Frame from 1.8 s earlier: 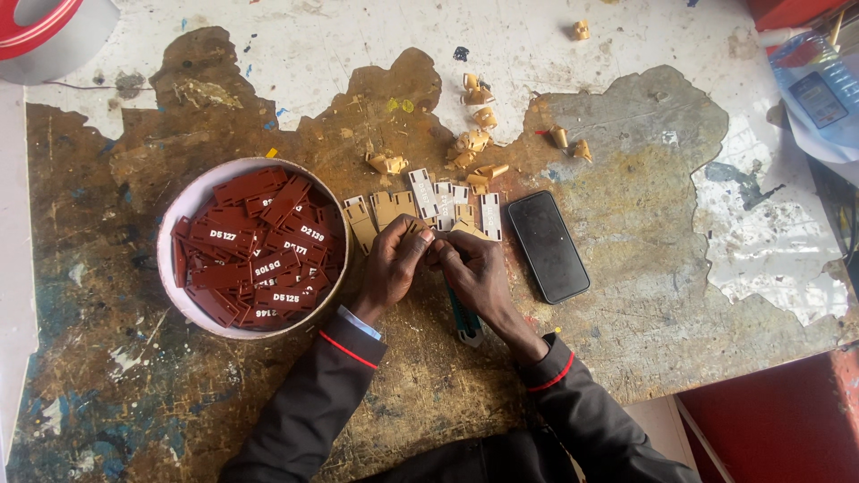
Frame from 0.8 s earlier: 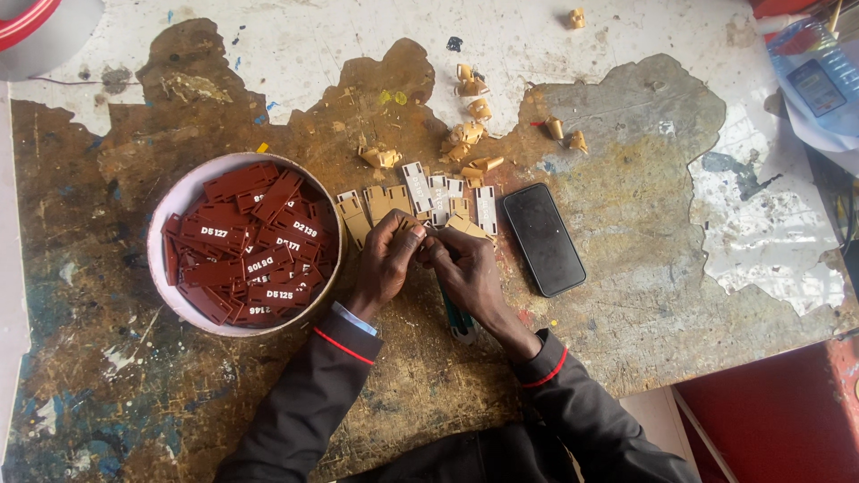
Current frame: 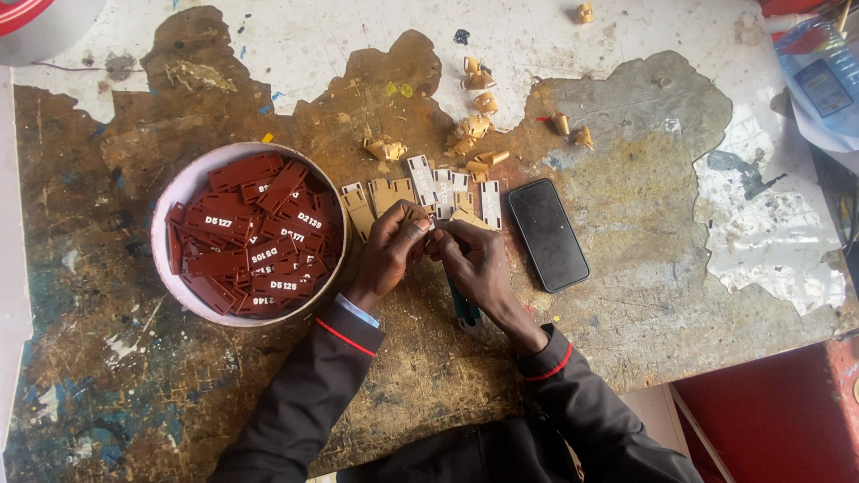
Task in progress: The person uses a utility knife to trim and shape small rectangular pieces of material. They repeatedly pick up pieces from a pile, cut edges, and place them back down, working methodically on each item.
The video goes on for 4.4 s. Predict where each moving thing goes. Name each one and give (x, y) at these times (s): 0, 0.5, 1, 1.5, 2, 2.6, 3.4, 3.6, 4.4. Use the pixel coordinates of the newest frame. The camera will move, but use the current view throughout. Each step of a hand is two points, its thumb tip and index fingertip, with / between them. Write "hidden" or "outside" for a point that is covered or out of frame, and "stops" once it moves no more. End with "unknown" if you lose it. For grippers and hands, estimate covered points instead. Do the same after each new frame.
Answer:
small dark red slotted tag: (420, 223) (421, 223) (419, 222) (421, 220) (417, 224) (415, 223) (412, 216) (406, 212) (422, 236)
tan backing paper scrap: hidden hidden hidden (421, 216) (419, 220) (416, 222) (413, 224) (404, 217) (426, 246)
left hand: (426, 220)/(430, 226) (428, 222)/(433, 227) (430, 219)/(435, 228) (425, 222)/(434, 227) (423, 228)/(435, 216) (423, 231)/(431, 207) (420, 232)/(420, 194) (414, 224)/(409, 186) (422, 210)/(448, 202)
right hand: (445, 231)/(429, 238) (445, 231)/(430, 238) (442, 232)/(428, 239) (439, 241)/(435, 250) (438, 248)/(436, 258) (435, 252)/(434, 261) (433, 250)/(430, 258) (434, 246)/(428, 256) (428, 243)/(457, 254)

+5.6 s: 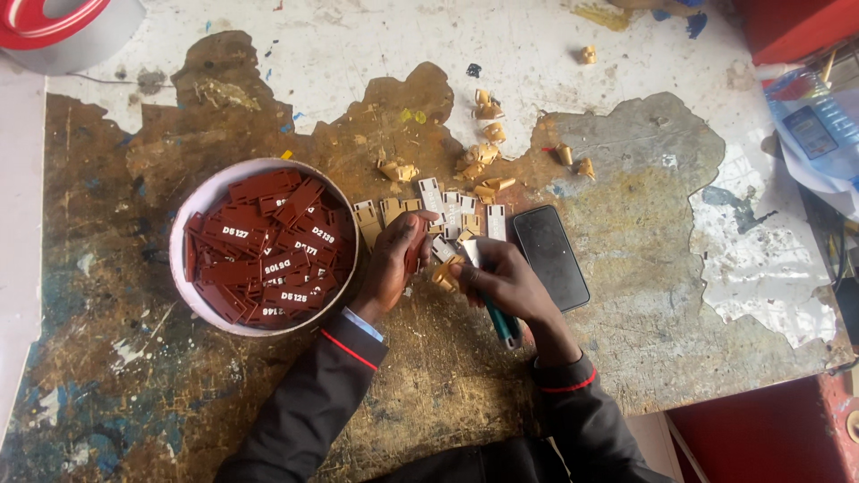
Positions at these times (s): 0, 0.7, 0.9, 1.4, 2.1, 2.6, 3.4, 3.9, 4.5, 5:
teal and red utility knife: (494, 306) (473, 292) (469, 302) (463, 303) (468, 307) (461, 309) (465, 314) stops
small dark red slotted tag: (415, 247) (407, 229) (408, 237) (421, 240) (423, 236) (422, 238) stops
tan backing paper scrap: (446, 272) (471, 168) stops
left hand: (412, 214)/(434, 214) (418, 225)/(419, 209) (415, 225)/(422, 213) (428, 237)/(440, 235) (430, 231)/(441, 233) (431, 233)/(437, 235) (434, 236)/(440, 240) stops
right hand: (451, 267)/(458, 274) (478, 252)/(520, 216) (457, 251)/(455, 226) (449, 243)/(436, 246) (449, 244)/(438, 247) (443, 236)/(430, 248) (446, 245)/(432, 254) stops

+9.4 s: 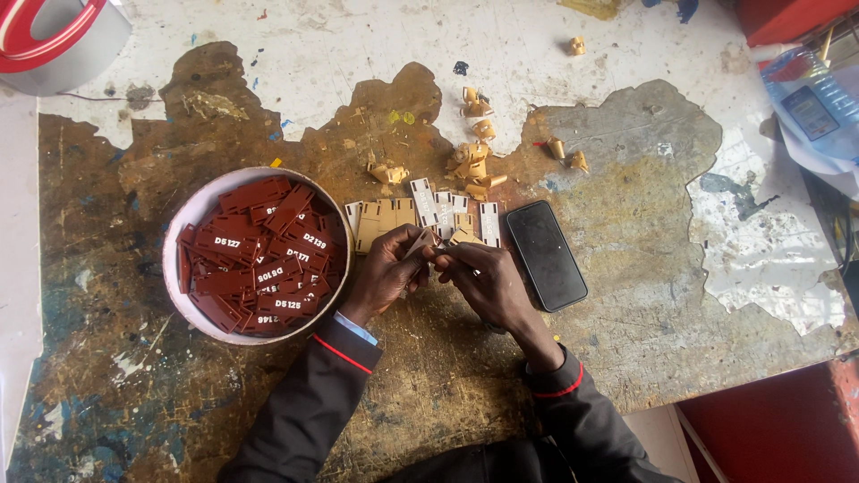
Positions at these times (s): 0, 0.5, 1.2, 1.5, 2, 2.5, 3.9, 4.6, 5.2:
small dark red slotted tag: (420, 244) (427, 252) (421, 245) (424, 246) (442, 266) (442, 263) (415, 234) (400, 226) (399, 225)
tan and white backing paper scrap: hidden hidden (421, 246) (425, 246) (443, 267) (445, 266) (444, 262) (449, 272) (488, 104)
left hand: (434, 245)/(434, 244) (415, 235)/(445, 249) (414, 230)/(441, 226) (413, 232)/(440, 224) (434, 249)/(451, 239) (436, 247)/(452, 235) (400, 222)/(423, 214) (383, 214)/(405, 201) (384, 215)/(407, 201)
right hand: (442, 258)/(434, 263) (444, 249)/(453, 234) (456, 247)/(461, 217) (447, 243)/(452, 220) (450, 246)/(450, 241) (454, 245)/(452, 247) (456, 251)/(455, 251) (453, 260)/(445, 249) (456, 262)/(440, 246)

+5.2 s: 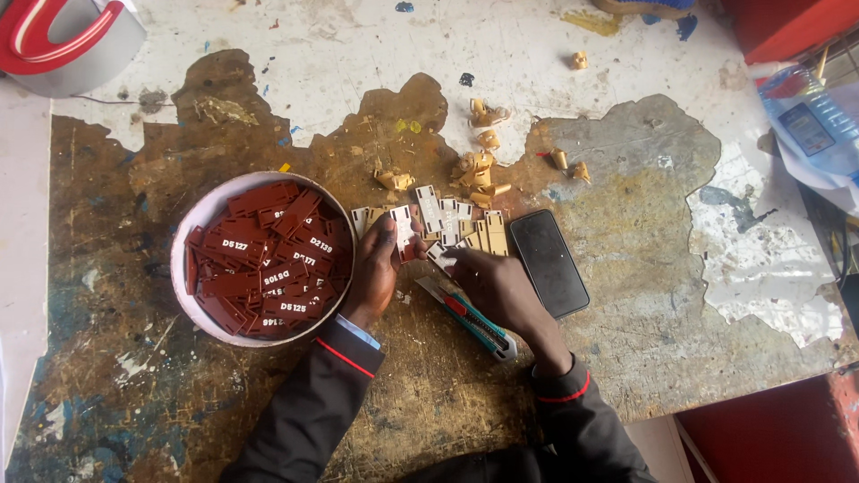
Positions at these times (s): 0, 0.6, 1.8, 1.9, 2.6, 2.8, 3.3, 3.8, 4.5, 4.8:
teal and red utility knife: (471, 318) (456, 336) (462, 267) (462, 268) (458, 276) (460, 271) (458, 268) (456, 266) (455, 272) (454, 275)
small dark red slotted tag: (404, 233) (396, 225) (416, 235) (418, 237) (419, 241) (419, 236) (419, 235) (420, 238) (427, 242) (431, 246)
left hand: (390, 223)/(412, 209) (401, 232)/(391, 196) (416, 238)/(425, 215) (418, 239)/(429, 220) (421, 240)/(432, 235) (422, 238)/(432, 231) (422, 240)/(434, 229) (421, 240)/(434, 236) (426, 242)/(440, 237) (429, 246)/(441, 247)
right hand: (460, 270)/(444, 255) (447, 346)/(435, 297) (449, 281)/(453, 249) (446, 280)/(449, 249) (447, 282)/(440, 252) (451, 282)/(445, 247) (449, 279)/(445, 248) (449, 279)/(446, 245) (446, 276)/(451, 263) (446, 274)/(453, 274)

